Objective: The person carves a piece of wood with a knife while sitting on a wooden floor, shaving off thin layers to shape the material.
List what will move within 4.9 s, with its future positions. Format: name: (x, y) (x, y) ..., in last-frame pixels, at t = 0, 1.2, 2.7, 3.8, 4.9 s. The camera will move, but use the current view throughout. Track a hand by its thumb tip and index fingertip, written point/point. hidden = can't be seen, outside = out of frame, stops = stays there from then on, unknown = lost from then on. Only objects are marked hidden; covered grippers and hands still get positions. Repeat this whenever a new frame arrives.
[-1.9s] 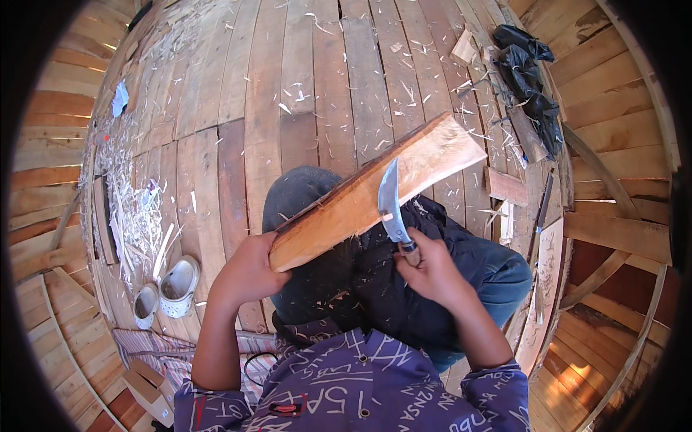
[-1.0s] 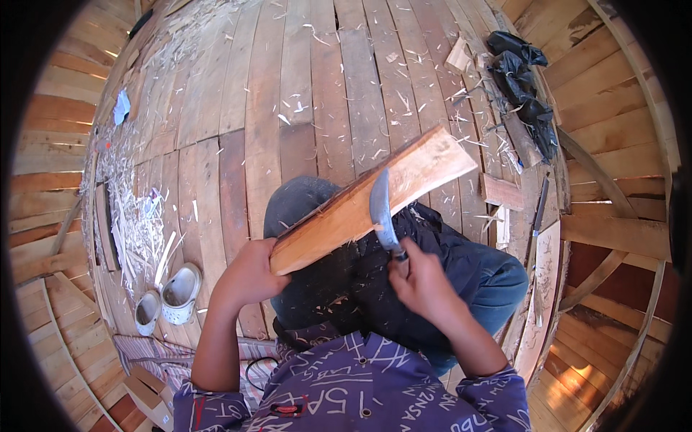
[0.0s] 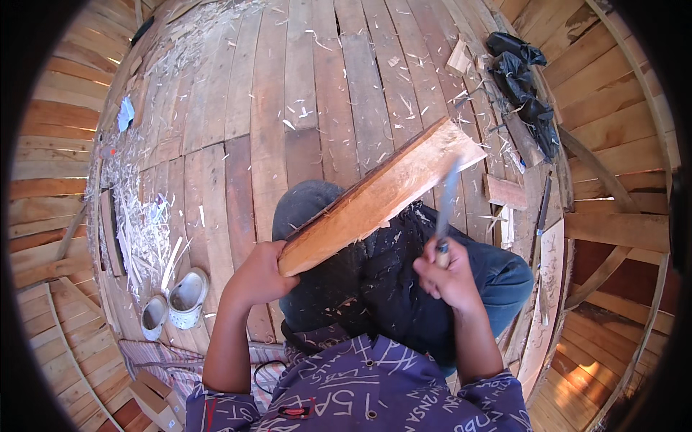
wooden slab with bark edge: (378, 197) (379, 197) (381, 202) (371, 186) (362, 193)
curved carving knife: (444, 214) (400, 229) (438, 225) (387, 200) (450, 181)
left hand: (294, 279)/(291, 263) (296, 279)/(294, 264) (291, 282)/(292, 265) (293, 292)/(296, 281) (283, 300)/(280, 285)
right hand: (416, 263)/(429, 260) (412, 264)/(414, 252) (420, 265)/(436, 266) (406, 216)/(426, 212) (466, 209)/(475, 220)

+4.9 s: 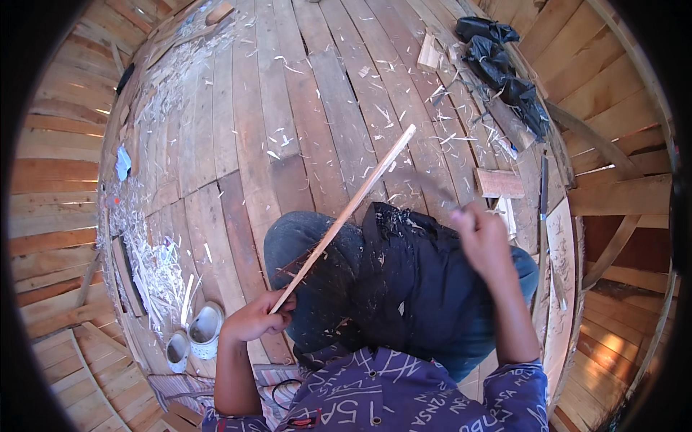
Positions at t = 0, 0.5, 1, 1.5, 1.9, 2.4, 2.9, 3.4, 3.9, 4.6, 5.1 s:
wooden slab with bark edge: (346, 215) (335, 202) (352, 208) (345, 217) (330, 213) (343, 216) (349, 225) (334, 216) (332, 211) (352, 208) (352, 203)
curved carving knife: (432, 188) (426, 148) (370, 223) (485, 160) (386, 164) (372, 199) (503, 167) (349, 247) (450, 154) (380, 196) (457, 176)
left hand: (285, 324)/(280, 312) (291, 323)/(294, 306) (293, 329)/(294, 313) (291, 327)/(293, 314) (294, 329)/(296, 316) (295, 326)/(302, 311) (295, 330)/(302, 308) (289, 309)/(295, 305) (297, 296)/(296, 300) (307, 288)/(304, 288) (304, 287)/(299, 291)
right hand: (453, 214)/(466, 223) (445, 169)/(456, 171) (391, 245)/(414, 239) (493, 183)/(498, 199) (400, 187)/(426, 191) (389, 217)/(416, 214) (506, 177)/(510, 196) (373, 270)/(390, 262) (462, 181)/(469, 191) (395, 215)/(419, 213) (465, 200)/(470, 215)

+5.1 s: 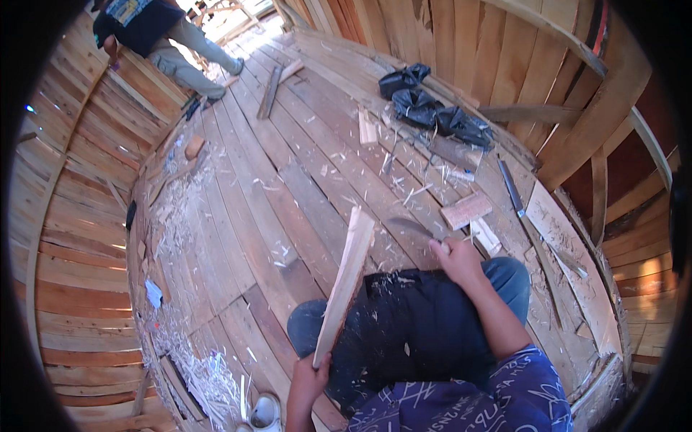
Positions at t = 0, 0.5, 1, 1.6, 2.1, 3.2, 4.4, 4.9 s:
wooden slab with bark edge: (346, 283) (353, 286) (353, 288) (360, 281) (361, 274) (220, 284) (367, 305) (376, 308)
curved carving knife: (419, 228) (417, 187) (394, 266) (392, 227) (368, 279) (407, 224) (418, 249) (388, 309)
left hand: (329, 356)/(328, 360) (331, 356)/(328, 353) (330, 356)/(329, 351) (338, 352)/(333, 351) (336, 351)/(332, 349) (268, 343)/(279, 352) (318, 367)/(312, 361) (317, 370)/(312, 360)
right hand: (433, 244)/(446, 252) (421, 199)/(441, 213) (410, 284)/(420, 292) (408, 235)/(427, 233) (387, 292)/(404, 285) (422, 236)/(434, 241) (429, 285)/(418, 275) (412, 322)/(406, 312)

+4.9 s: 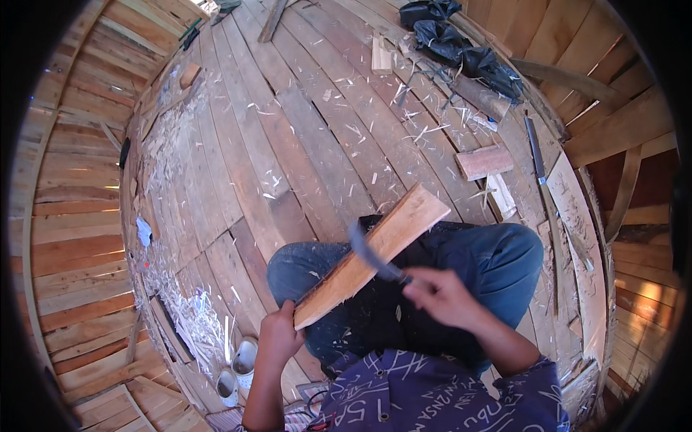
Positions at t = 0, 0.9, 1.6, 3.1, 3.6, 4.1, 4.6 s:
curved carving knife: (381, 265) (404, 245) (394, 266) (390, 277) (391, 271) (387, 275) (400, 267)
right hand: (407, 284)/(402, 270) (419, 284)/(413, 267) (422, 285)/(413, 276) (419, 290)/(400, 302) (418, 290)/(401, 299) (411, 300)/(399, 296) (423, 284)/(405, 295)

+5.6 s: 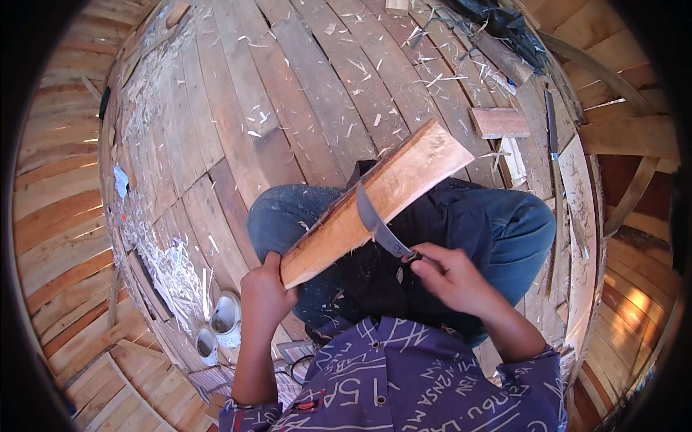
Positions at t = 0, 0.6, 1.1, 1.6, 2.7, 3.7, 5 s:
wooden slab with bark edge: (373, 202) (376, 196) (368, 198) (375, 200) (369, 195) (365, 190) (352, 175)
curved carving knife: (384, 235) (431, 220) (386, 232) (380, 235) (440, 189) (441, 179) (315, 222)
left hand: (289, 281)/(280, 269) (294, 274)/(283, 266) (295, 274)/(282, 264) (293, 276)/(280, 266) (289, 274)/(280, 269) (291, 271)/(283, 271) (302, 265)/(296, 288)
right hand: (416, 265)/(409, 265) (448, 243)/(421, 251) (415, 255)/(394, 263) (406, 262)/(391, 264) (456, 223)/(442, 216) (470, 199)/(444, 203) (345, 252)/(353, 233)

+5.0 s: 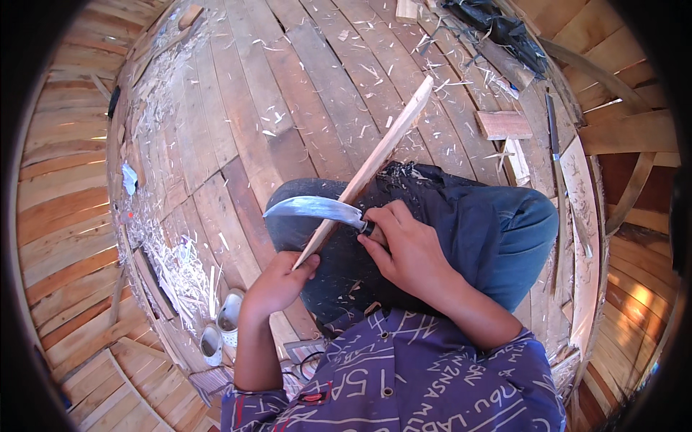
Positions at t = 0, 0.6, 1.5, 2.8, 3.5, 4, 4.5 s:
curved carving knife: (335, 211) (476, 114) (356, 193) (353, 192) (449, 128) (430, 80) (498, 55)
left hand: (318, 255)/(310, 279) (322, 264)/(319, 287) (330, 254)/(328, 279) (329, 253)/(328, 275) (329, 254)/(327, 278) (327, 252)/(326, 279) (331, 260)/(330, 283)
right hand: (363, 240)/(371, 222) (478, 143)/(485, 157) (375, 207)/(408, 205) (372, 211)/(402, 220) (458, 152)/(472, 174) (442, 90)/(472, 110) (501, 66)/(514, 86)

